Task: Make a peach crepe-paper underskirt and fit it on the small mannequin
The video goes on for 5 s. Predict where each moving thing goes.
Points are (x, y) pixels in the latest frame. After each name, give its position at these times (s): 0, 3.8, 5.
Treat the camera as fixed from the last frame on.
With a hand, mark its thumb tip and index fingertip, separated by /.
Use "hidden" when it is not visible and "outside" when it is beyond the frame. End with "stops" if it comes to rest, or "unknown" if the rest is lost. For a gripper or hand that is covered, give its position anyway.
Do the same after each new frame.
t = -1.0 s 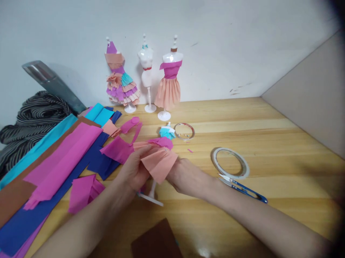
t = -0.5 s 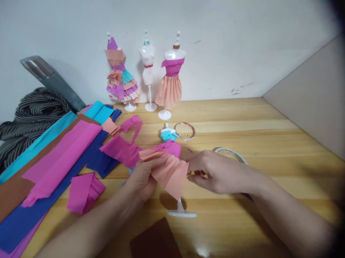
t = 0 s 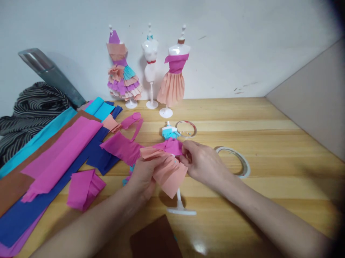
right hand: (183, 156)/(183, 155) (177, 143)/(169, 144) (177, 144)/(172, 147)

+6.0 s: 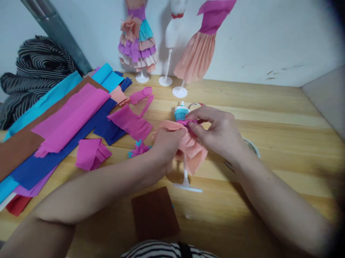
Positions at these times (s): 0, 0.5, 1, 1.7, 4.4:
peach pleated crepe-paper underskirt: (187, 145) (184, 144) (186, 143) (187, 141) (177, 137)
left hand: (189, 129)/(189, 130) (182, 129)/(186, 127) (186, 128)/(189, 127) (191, 131)/(195, 128) (193, 146)/(189, 144)
right hand: (191, 122)/(186, 125) (191, 123)/(186, 126) (192, 123)/(187, 125) (193, 123)/(188, 127) (195, 136)/(201, 142)

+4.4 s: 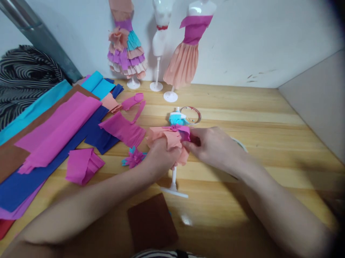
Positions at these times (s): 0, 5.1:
peach pleated crepe-paper underskirt: (170, 142) (175, 151)
left hand: (186, 150)/(182, 149) (180, 134)/(175, 139)
right hand: (187, 140)/(193, 145) (174, 181)/(191, 190)

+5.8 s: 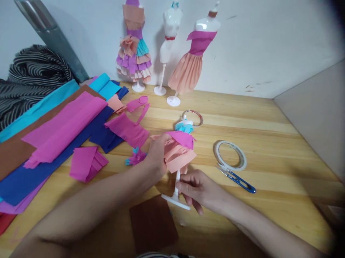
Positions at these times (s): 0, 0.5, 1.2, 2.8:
left hand: (179, 137)/(179, 140) (186, 139)/(182, 141) (182, 152)/(179, 145) (193, 148)/(192, 143)
right hand: (170, 184)/(181, 197) (181, 190)/(199, 199) (193, 134)/(197, 139) (196, 150)/(195, 142)

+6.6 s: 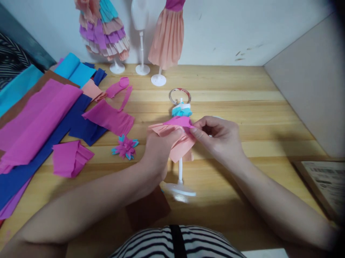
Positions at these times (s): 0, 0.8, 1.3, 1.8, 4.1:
peach pleated crepe-paper underskirt: (176, 141) (170, 134) (172, 133) (174, 134) (172, 149)
left hand: (187, 130)/(182, 128) (182, 128)/(174, 129) (187, 133)/(179, 129) (194, 139)/(187, 133) (185, 141)/(178, 138)
right hand: (189, 128)/(194, 135) (190, 130)/(195, 136) (191, 131)/(196, 137) (193, 130)/(199, 137) (185, 205)/(182, 205)

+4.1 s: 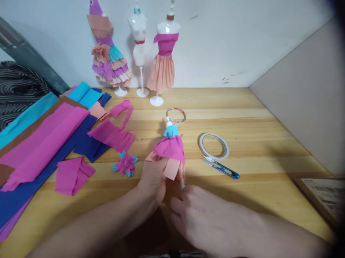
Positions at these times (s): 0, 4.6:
small mannequin with blue top and magenta skirt: (174, 149) (177, 155)
left hand: (180, 159)/(174, 156) (177, 152)/(167, 161)
right hand: (185, 227)/(182, 227) (191, 178)/(177, 167)

